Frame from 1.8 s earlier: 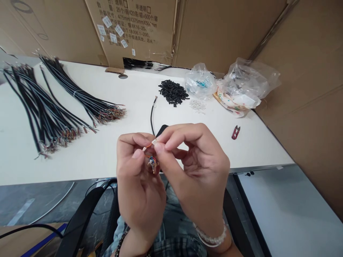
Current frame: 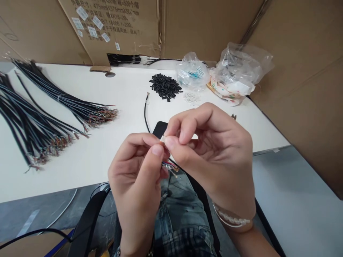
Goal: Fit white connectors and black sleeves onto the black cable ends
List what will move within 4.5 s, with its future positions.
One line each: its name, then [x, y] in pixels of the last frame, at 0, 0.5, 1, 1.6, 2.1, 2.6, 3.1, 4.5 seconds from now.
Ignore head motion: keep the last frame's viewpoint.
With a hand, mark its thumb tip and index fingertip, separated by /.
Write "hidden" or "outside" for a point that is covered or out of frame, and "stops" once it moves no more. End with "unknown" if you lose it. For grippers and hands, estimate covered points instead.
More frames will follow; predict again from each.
black cable with colored wire ends: [168, 166] [177, 168] [174, 176] [149, 169] [147, 170] [151, 174] [155, 173] [155, 169]
small white connector: [163, 138] [168, 145] [169, 145] [163, 142] [162, 143] [165, 146] [167, 147] [167, 140]
left hand: [160, 144]/[162, 148] [163, 146]/[167, 149] [164, 149]/[165, 152] [170, 145]/[162, 156] [171, 147]/[161, 159] [170, 145]/[164, 161] [174, 153]/[168, 157] [170, 143]/[165, 159]
right hand: [167, 146]/[186, 149] [171, 152]/[194, 156] [173, 152]/[194, 153] [170, 145]/[184, 151] [171, 149]/[183, 154] [179, 153]/[201, 170] [184, 151]/[193, 168] [174, 145]/[192, 158]

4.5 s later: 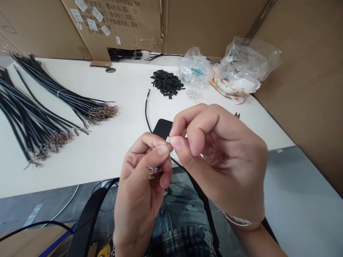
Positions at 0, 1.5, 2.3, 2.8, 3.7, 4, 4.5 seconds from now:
black cable with colored wire ends: [155, 171] [159, 175] [160, 174] [162, 170] [165, 168] [163, 173] [171, 174]
small white connector: [169, 139] [164, 140] [164, 146] [165, 142] [167, 141] [169, 144] [171, 143]
left hand: [172, 143]/[167, 160] [168, 148]/[160, 164] [168, 149]/[160, 166] [168, 143]/[164, 155] [171, 143]/[168, 155] [171, 145]/[168, 158] [174, 146]/[172, 154]
right hand: [176, 145]/[196, 160] [170, 144]/[186, 162] [173, 147]/[190, 171] [173, 145]/[185, 160] [176, 147]/[186, 158] [180, 149]/[189, 160] [180, 146]/[195, 157]

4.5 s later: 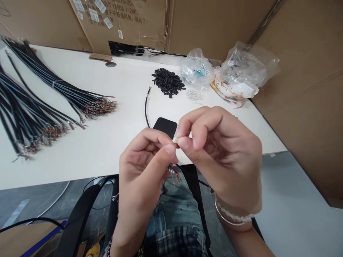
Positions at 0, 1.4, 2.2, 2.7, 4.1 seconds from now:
black cable with colored wire ends: [173, 171] [182, 151] [181, 139] [149, 121] [155, 132]
left hand: [177, 144]/[174, 152] [175, 159]/[186, 154] unknown
right hand: [184, 144]/[199, 155] [229, 140]/[219, 153] unknown

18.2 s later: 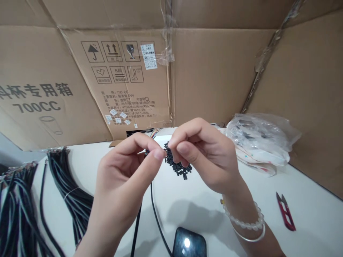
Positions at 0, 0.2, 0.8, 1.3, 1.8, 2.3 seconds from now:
black cable with colored wire ends: [138, 221] [131, 236] [129, 167] [129, 165] [130, 165] [133, 165]
small white connector: hidden hidden [160, 148] [161, 149] [172, 138] [168, 142]
left hand: [164, 147]/[161, 162] [159, 147]/[156, 162] [154, 150]/[152, 163] [152, 153]/[150, 165] [153, 150]/[152, 162] [154, 151]/[155, 162]
right hand: [176, 147]/[173, 153] [186, 131]/[176, 142] [163, 148]/[166, 149] [162, 148]/[164, 150] [172, 138]/[163, 135] [168, 131]/[168, 154]

